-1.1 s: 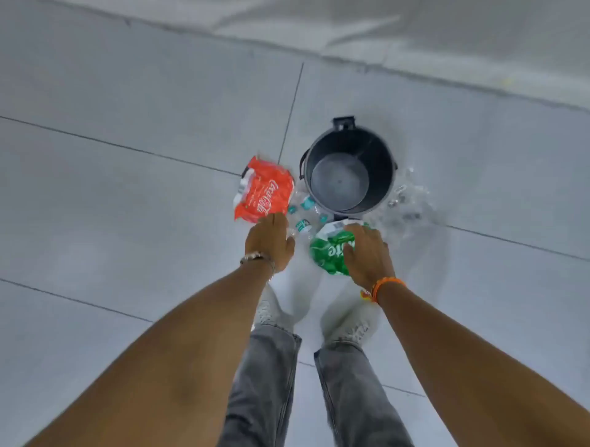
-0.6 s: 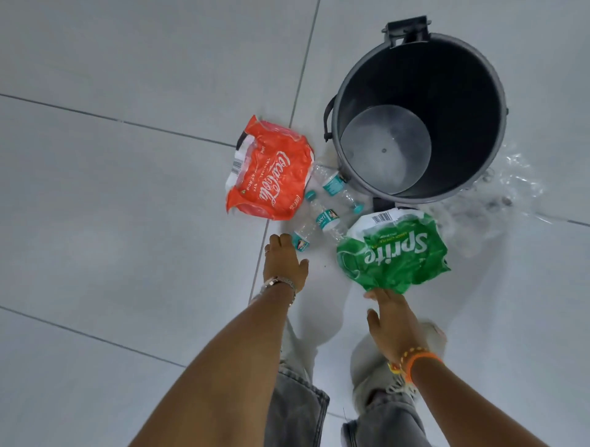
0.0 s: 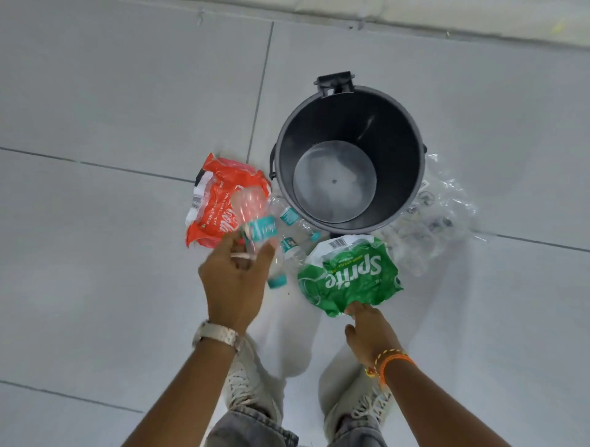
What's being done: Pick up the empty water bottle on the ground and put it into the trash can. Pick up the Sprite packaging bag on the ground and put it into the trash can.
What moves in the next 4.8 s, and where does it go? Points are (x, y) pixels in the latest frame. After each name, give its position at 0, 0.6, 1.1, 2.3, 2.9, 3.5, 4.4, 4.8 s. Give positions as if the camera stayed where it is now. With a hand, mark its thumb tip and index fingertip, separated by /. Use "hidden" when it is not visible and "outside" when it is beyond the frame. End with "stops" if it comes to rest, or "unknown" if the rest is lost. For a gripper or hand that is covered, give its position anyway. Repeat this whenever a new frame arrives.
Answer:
small clear water bottle with teal label: (261, 232) (337, 181) (337, 181) (337, 181) (337, 181) hidden hidden hidden
small clear water bottle with teal label: (290, 248) (290, 248) (281, 261) (307, 164) stops
small clear water bottle with teal label: (290, 218) (290, 218) (290, 218) (290, 218) (290, 218) (290, 218) (283, 254) (279, 276)
green Sprite packaging bag: (349, 275) (349, 275) (349, 275) (349, 275) (371, 286) (341, 163) (354, 175) (354, 175)
left hand: (271, 241)/(259, 240) (287, 155)/(290, 137) (286, 167)/(290, 136) (282, 162)/(287, 132) (282, 161)/(287, 130) (281, 164)/(286, 130) (284, 158)/(287, 126) (286, 155)/(287, 123)
right hand: (351, 325)/(346, 310) (300, 286)/(299, 267) (273, 290)/(262, 264) (352, 314)/(359, 320) (382, 299)/(415, 295) (366, 176)/(366, 143) (284, 235)/(283, 217) (290, 304)/(269, 286)

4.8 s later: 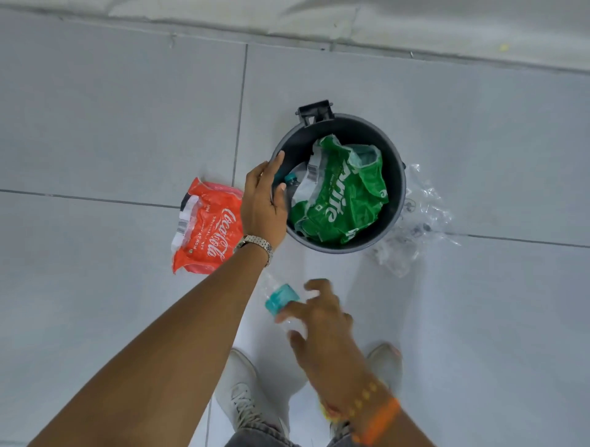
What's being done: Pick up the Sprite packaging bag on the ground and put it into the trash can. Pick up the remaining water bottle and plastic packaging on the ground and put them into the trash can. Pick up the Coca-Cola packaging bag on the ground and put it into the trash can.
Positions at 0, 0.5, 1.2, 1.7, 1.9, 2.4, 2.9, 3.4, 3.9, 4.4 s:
small clear water bottle with teal label: (282, 300) (321, 165) (321, 165) (321, 165) (321, 165) hidden hidden hidden hidden hidden
clear plastic packaging: (415, 224) (415, 224) (493, 180) (345, 171) (344, 178) (328, 150) stops
red Coca-Cola packaging bag: (209, 227) (209, 227) (209, 227) (209, 227) (209, 227) (218, 226) (338, 150) (351, 188) (339, 194) (509, 130)
left hand: (278, 182)/(277, 152) (277, 181)/(272, 149) (276, 183)/(278, 155) (276, 182)/(280, 158) (259, 180)/(255, 155) (253, 264)/(222, 219) (332, 225)/(329, 161) (339, 240)/(337, 169) (326, 217)/(332, 169) outside
right hand: (297, 328)/(276, 314) (403, 190)/(404, 184) (451, 188)/(500, 187) (322, 206)/(338, 188) (325, 202)/(338, 194) (426, 189)/(440, 182) (473, 228)/(488, 219) (340, 234)/(343, 175) (335, 207)/(334, 178) outside

